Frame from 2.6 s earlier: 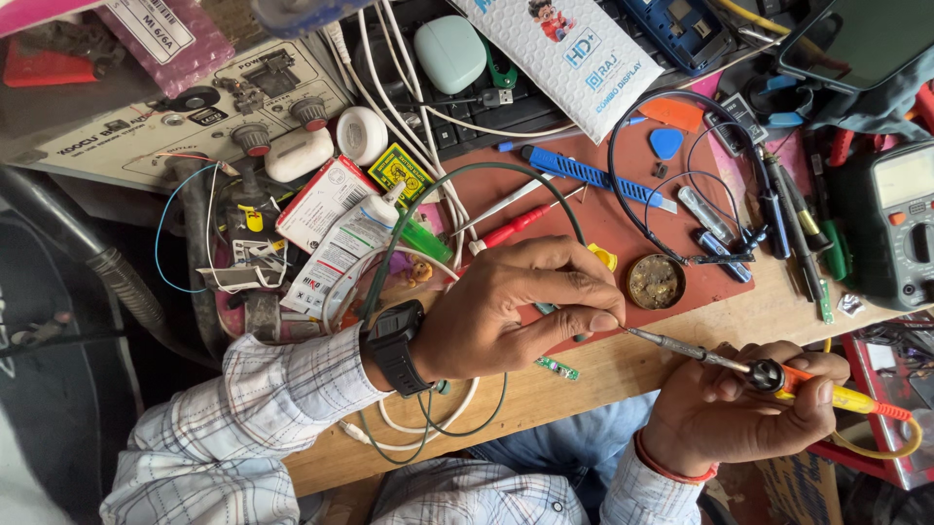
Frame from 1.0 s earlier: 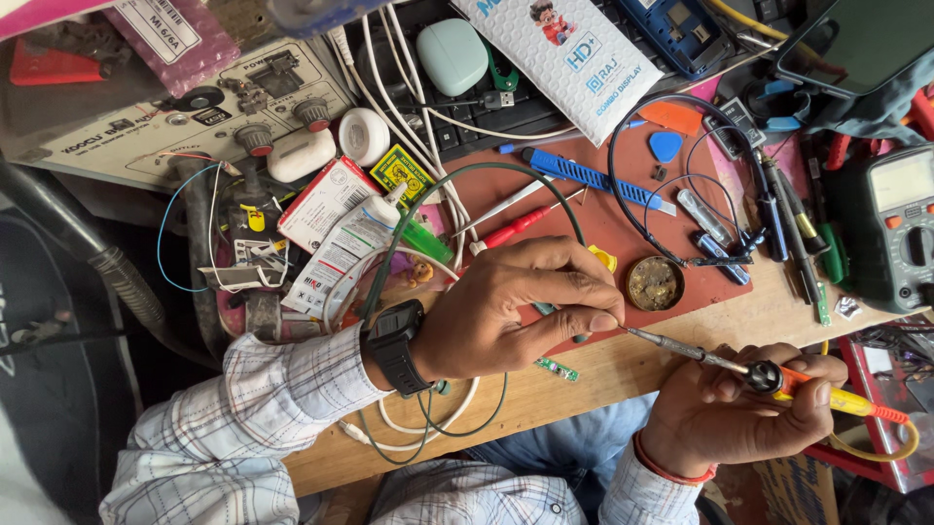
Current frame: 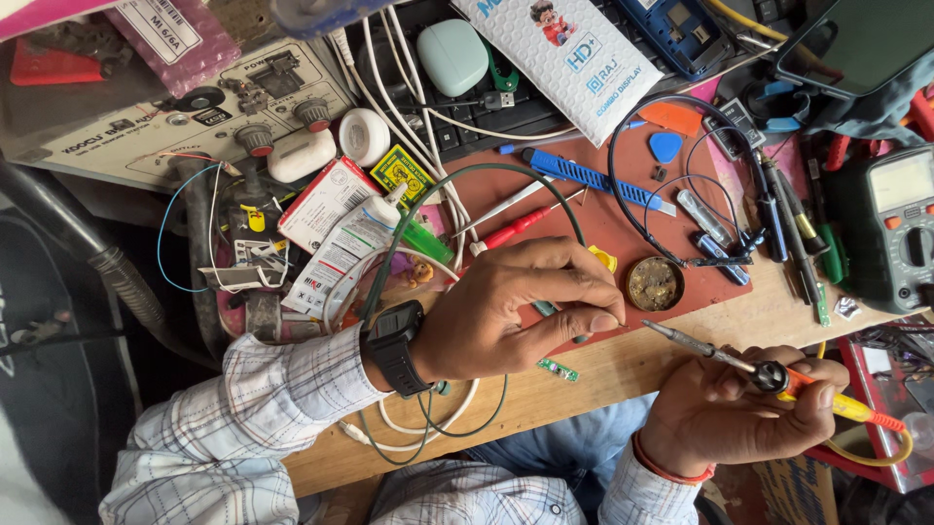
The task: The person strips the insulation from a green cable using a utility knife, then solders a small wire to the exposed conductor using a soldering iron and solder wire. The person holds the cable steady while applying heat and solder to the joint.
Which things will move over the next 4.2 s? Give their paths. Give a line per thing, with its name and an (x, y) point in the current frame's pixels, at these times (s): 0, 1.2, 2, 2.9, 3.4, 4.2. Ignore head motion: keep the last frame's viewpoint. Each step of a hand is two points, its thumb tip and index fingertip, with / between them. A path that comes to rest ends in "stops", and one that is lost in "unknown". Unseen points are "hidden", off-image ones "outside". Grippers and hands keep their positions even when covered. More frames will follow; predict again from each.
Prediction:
orange and yellow soldering iron: (771, 376) (791, 382) (795, 391) (803, 400) (771, 395) (772, 385)
green neckband earphone cable: (474, 166) (479, 165) (503, 174) (495, 171) (489, 172) (484, 179)
right hand: (835, 400)/(788, 381) (849, 411)/(805, 391) (866, 405)/(851, 415) (869, 425)/(836, 413) (832, 410)/(791, 399) (784, 424)/(767, 397)

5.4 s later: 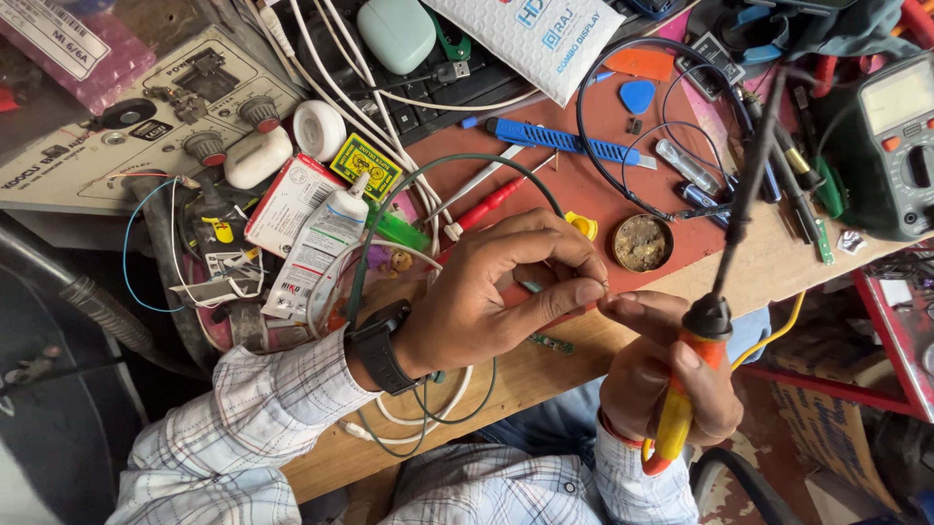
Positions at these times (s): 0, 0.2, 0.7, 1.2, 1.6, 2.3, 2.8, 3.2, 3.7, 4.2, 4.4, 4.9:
orange and yellow soldering iron: (709, 318) (731, 348) (763, 353) (728, 341) (732, 339) stops
green neckband earphone cable: (455, 156) (455, 157) (453, 156) (451, 159) (446, 167) (448, 170) stops
left hand: (593, 295)/(599, 277) (589, 293)/(594, 274) (587, 280)/(594, 260) (592, 295)/(588, 286) (596, 308)/(591, 298) (600, 312)/(600, 300) (603, 313)/(598, 303) stops
right hand: (699, 349)/(639, 304) (734, 407)/(758, 340) (820, 383)/(786, 348) (796, 350)/(754, 333) (802, 345)/(753, 337) (798, 350)/(758, 336) (799, 351)/(773, 319) (802, 351)/(775, 325) (801, 351)/(774, 320) (803, 351)/(770, 324) stops

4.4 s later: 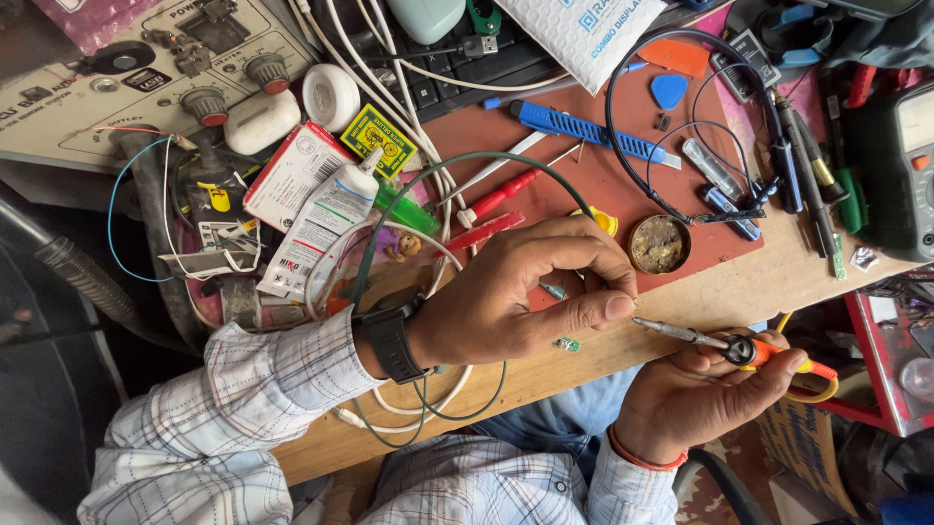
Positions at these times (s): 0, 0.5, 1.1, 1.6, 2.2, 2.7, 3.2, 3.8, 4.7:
orange and yellow soldering iron: (738, 350) (739, 350) (740, 351) (741, 351) (742, 351) (741, 350) (735, 347) (751, 329) (721, 312)
green neckband earphone cable: (468, 155) (469, 156) (469, 156) (469, 156) (471, 158) (471, 158) (475, 159) (459, 134) (428, 94)
left hand: (623, 318)/(621, 304) (622, 320)/(621, 303) (624, 321)/(627, 302) (624, 322)/(620, 309) (625, 322)/(620, 309) (625, 323)/(620, 309) (624, 317)/(627, 302) (605, 307)/(614, 282) (563, 296)/(622, 274)
right hand: (804, 362)/(773, 336) (804, 362)/(773, 339) (803, 361)/(776, 336) (804, 362)/(775, 336) (804, 361)/(775, 337) (802, 361)/(770, 336) (799, 363)/(753, 348) (811, 345)/(769, 343) (779, 317)/(733, 326)

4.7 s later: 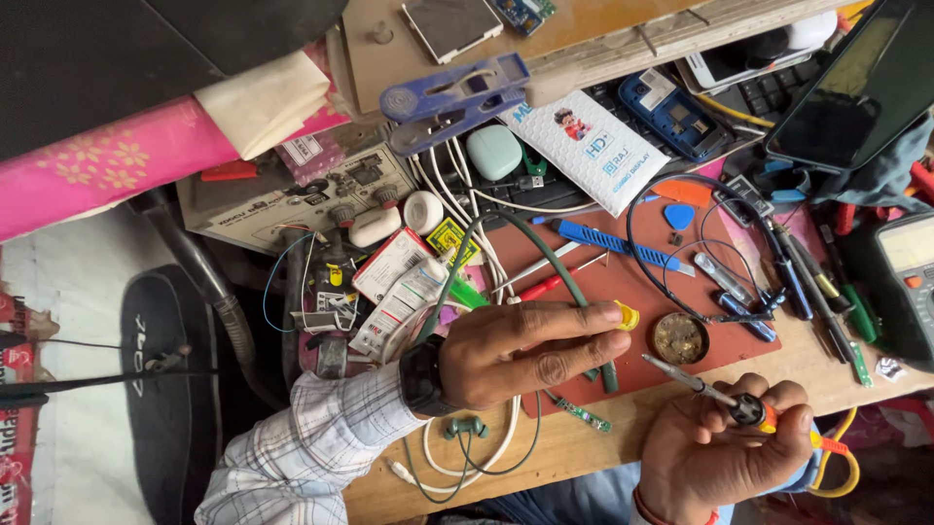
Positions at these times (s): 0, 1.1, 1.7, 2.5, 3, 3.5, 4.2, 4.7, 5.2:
left hand: (579, 358)/(617, 338) (588, 362)/(610, 348) (586, 367)/(609, 348) (587, 371)/(610, 349) (589, 371)/(613, 351) (589, 375)/(611, 352) stops

